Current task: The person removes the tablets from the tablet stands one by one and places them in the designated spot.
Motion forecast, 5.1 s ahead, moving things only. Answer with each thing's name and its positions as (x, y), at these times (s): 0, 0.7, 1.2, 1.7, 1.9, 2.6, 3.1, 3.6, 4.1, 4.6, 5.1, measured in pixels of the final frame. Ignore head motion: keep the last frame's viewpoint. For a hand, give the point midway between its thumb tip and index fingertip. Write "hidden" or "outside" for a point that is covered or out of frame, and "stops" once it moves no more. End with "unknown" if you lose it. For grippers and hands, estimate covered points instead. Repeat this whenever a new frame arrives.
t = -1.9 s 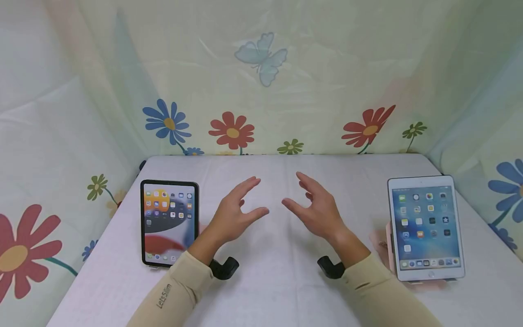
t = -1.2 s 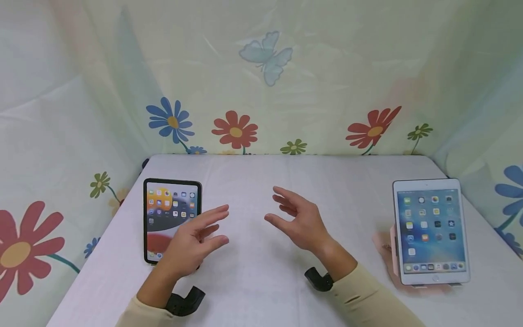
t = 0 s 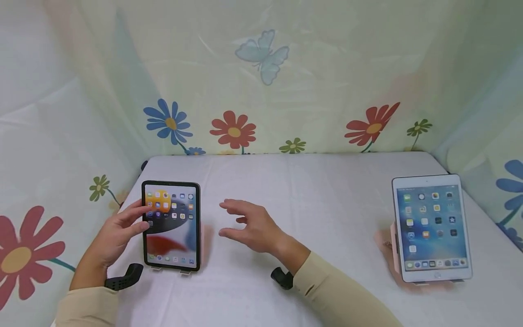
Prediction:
black tablet: (172, 225) (172, 225) (172, 225) (172, 224) (172, 221) (184, 208) (202, 207) (225, 203) (246, 198) (266, 197) (271, 202)
left hand: (164, 214) (167, 214) (166, 215) (167, 212) (167, 210) (172, 203) (189, 195) (213, 192) (236, 185) (258, 184) (265, 187)
right hand: (230, 219) (213, 225) (202, 226) (203, 223) (204, 220) (219, 206) (238, 196) (261, 190) (282, 186) (301, 185) (306, 189)

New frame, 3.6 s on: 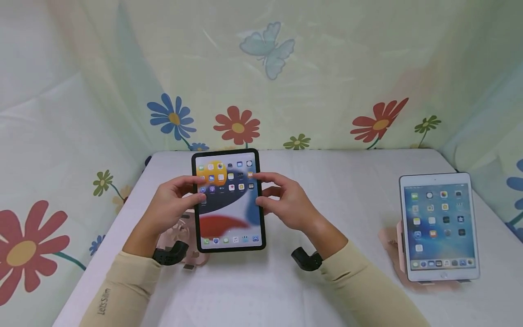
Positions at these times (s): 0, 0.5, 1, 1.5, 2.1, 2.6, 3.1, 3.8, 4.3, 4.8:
black tablet: (229, 200) (250, 195) (269, 194) (275, 199) (277, 199) (271, 199) (269, 199) (266, 202) stops
left hand: (217, 188) (240, 182) (262, 181) (269, 184) (272, 184) (267, 185) stops
right hand: (265, 187) (287, 183) (306, 182) (310, 186) (312, 187) (304, 187) (303, 187) (299, 191) stops

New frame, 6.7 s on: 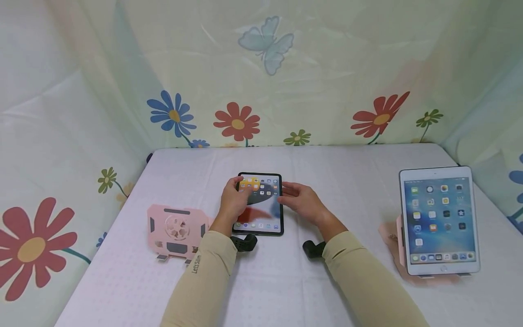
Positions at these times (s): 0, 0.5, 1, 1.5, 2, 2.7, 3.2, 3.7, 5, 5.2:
left hand: (258, 181) (257, 182) (257, 183) (262, 179) (285, 177) (342, 201) (371, 208) (389, 219) (420, 213) (422, 212)

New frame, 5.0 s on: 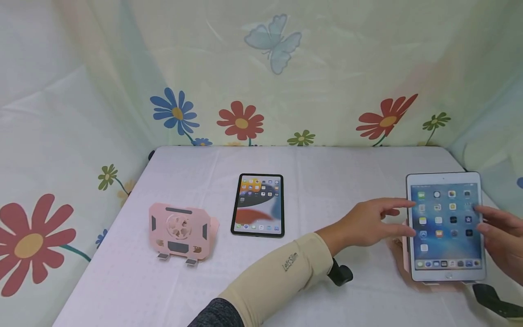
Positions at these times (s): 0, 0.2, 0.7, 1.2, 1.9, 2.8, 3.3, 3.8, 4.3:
white tablet: (445, 226) (445, 226) (446, 226) (447, 224) (439, 219) (402, 212) (382, 202) (361, 193) (344, 189)
left hand: (426, 219) (429, 218) (431, 216) (430, 214) (420, 197) (382, 187) (363, 179) (343, 171) (327, 168)
right hand: (479, 214) (478, 214) (478, 213) (481, 213) (480, 212) (445, 201) (427, 191) (404, 180) (387, 174)

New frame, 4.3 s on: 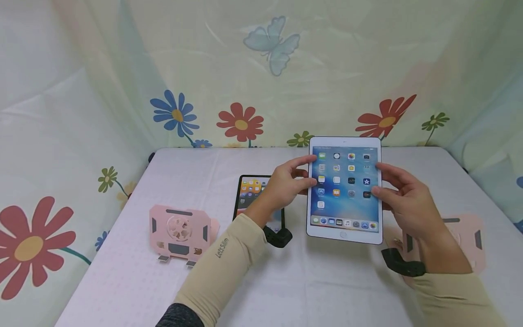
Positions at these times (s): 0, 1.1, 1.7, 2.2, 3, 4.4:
white tablet: (345, 189) (321, 188) (316, 196) (314, 201) (313, 203) (312, 206)
left hand: (328, 168) (307, 172) (305, 178) (304, 184) (303, 187) (301, 189)
right hand: (387, 174) (359, 173) (348, 180) (344, 187) (342, 191) (343, 192)

